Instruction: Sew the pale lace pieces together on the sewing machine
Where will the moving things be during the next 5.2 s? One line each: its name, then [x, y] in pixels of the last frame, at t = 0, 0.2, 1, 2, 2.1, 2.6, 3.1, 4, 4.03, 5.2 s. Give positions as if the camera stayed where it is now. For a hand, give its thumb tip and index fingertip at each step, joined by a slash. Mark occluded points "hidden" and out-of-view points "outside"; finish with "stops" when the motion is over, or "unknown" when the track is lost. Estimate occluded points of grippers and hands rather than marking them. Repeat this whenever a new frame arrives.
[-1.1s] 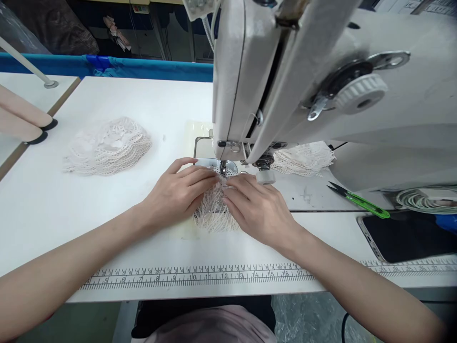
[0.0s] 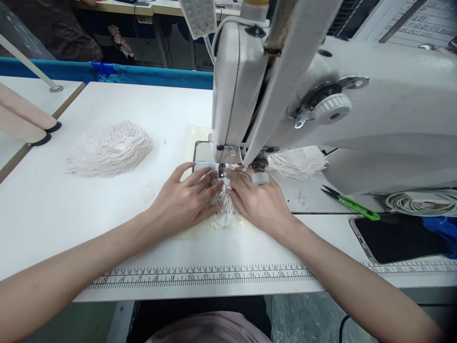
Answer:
pale lace piece: [224, 200] [225, 199] [225, 192] [223, 192] [222, 192] [223, 190] [222, 184] [217, 170] [216, 169] [216, 174]
left hand: [221, 203]/[225, 183] [221, 201]/[226, 182] [213, 201]/[220, 190] [211, 199]/[219, 185] [212, 198]/[219, 183] [212, 198]/[221, 184] [212, 196]/[221, 185] [213, 194]/[224, 183] [213, 191]/[223, 180] [214, 202]/[220, 191]
right hand: [231, 187]/[232, 186] [231, 186]/[231, 182] [216, 228]/[221, 196] [241, 198]/[224, 200] [242, 197]/[224, 199] [241, 193]/[223, 195] [233, 195]/[222, 194] [233, 185]/[226, 184] [233, 183]/[227, 182] [232, 195]/[226, 198]

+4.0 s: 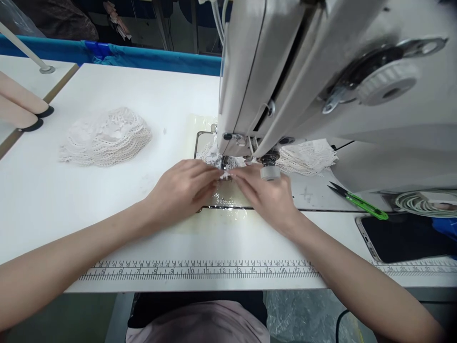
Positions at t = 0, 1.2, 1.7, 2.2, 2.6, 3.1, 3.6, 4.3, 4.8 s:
pale lace piece: [219, 161] [219, 167] [217, 159] [217, 156] [214, 151] [212, 146] [202, 157] [202, 205] [205, 204]
left hand: [215, 185]/[225, 173] [215, 196]/[223, 185] [216, 191]/[223, 177] [216, 194]/[220, 178] [218, 188]/[222, 171] [217, 183]/[225, 166] [217, 195]/[218, 183] [198, 178]/[210, 174] [199, 178]/[206, 175]
right hand: [236, 177]/[230, 176] [235, 189]/[228, 192] [239, 181]/[227, 178] [242, 181]/[226, 181] [242, 179]/[226, 174] [245, 176]/[230, 171] [255, 173]/[238, 170] [218, 198]/[214, 195] [223, 203]/[225, 204]

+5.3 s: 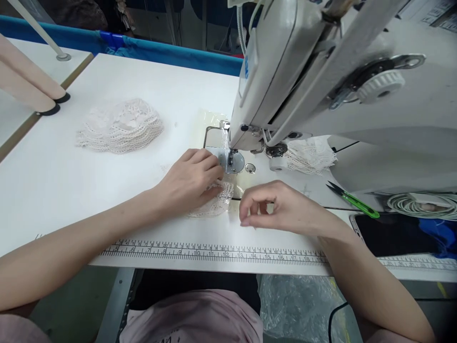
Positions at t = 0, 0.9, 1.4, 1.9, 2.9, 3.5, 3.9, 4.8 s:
pale lace piece: [214, 198] [215, 193] [216, 184] [217, 190] [216, 190] [218, 196] [213, 209] [218, 172]
left hand: [222, 185]/[221, 179] [214, 176]/[215, 172] [225, 183]/[224, 164] [223, 183]/[215, 185] [225, 182]/[227, 181] [212, 184]/[228, 178] [214, 195]/[228, 195] [229, 189]/[236, 179]
right hand: [241, 224]/[243, 224] [232, 186]/[234, 172] [231, 185]/[232, 186] [240, 182]/[233, 187] [236, 185]/[231, 183] [241, 197]/[229, 202] [239, 198]/[234, 206] [245, 175]/[233, 169]

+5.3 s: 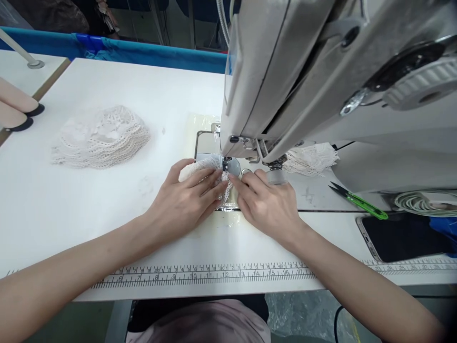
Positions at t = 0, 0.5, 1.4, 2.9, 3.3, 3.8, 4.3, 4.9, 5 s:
pale lace piece: [208, 176] [210, 175] [209, 173] [218, 176] [215, 171] [215, 167] [210, 165] [209, 161] [210, 160]
left hand: [221, 196]/[231, 182] [223, 194]/[233, 183] [223, 191]/[231, 179] [223, 183]/[222, 188] [217, 201]/[229, 192] [217, 192]/[228, 183] [217, 201]/[227, 189] [219, 195]/[228, 184] [219, 195]/[228, 184]
right hand: [243, 186]/[231, 176] [245, 185]/[234, 176] [246, 182]/[236, 173] [234, 180]/[230, 182] [239, 188]/[232, 192] [236, 188]/[229, 185] [231, 195]/[228, 187] [230, 191]/[228, 183] [230, 190]/[228, 182]

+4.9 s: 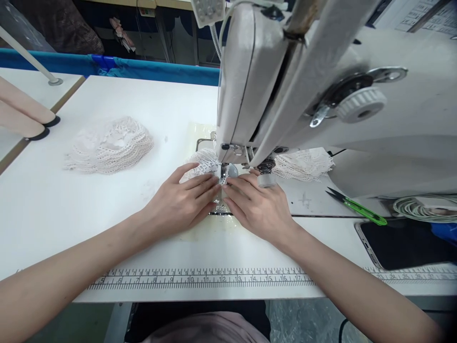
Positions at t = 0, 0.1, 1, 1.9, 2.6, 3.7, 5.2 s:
pale lace piece: [207, 167] [208, 165] [209, 160] [217, 192] [226, 186] [233, 181] [232, 174]
left hand: [216, 199]/[225, 189] [216, 199]/[225, 189] [218, 195]/[228, 183] [204, 184]/[208, 180] [210, 188]/[225, 184] [215, 193]/[223, 193] [207, 187]/[220, 187]
right hand: [227, 196]/[226, 187] [227, 194]/[226, 186] [227, 191]/[226, 180] [231, 196]/[224, 194] [230, 195]/[229, 191] [243, 193]/[228, 190] [242, 191]/[226, 191]

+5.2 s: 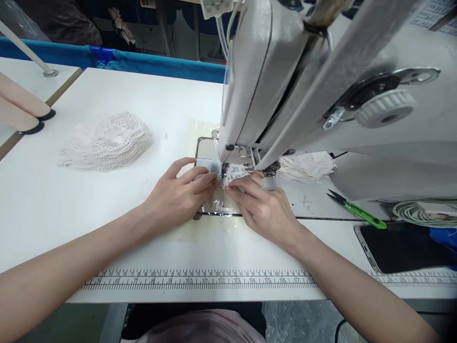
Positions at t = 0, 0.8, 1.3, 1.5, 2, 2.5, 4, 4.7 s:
pale lace piece: [233, 174] [233, 169] [231, 170] [235, 170] [206, 218] [148, 251] [84, 144] [84, 144]
pale lace piece: hidden hidden hidden hidden hidden hidden [292, 173] [223, 216]
left hand: [208, 187]/[220, 187] [207, 179]/[219, 173] [207, 180]/[219, 171] [211, 188]/[221, 177] [210, 199]/[199, 210] [100, 237]/[108, 239] [171, 202]/[184, 200] [214, 203]/[203, 204]
right hand: [244, 192]/[226, 191] [242, 189]/[226, 183] [241, 186]/[234, 177] [251, 183]/[236, 177] [236, 249]/[217, 207] [164, 240]/[174, 245] [282, 183]/[271, 180] [200, 251]/[197, 257]

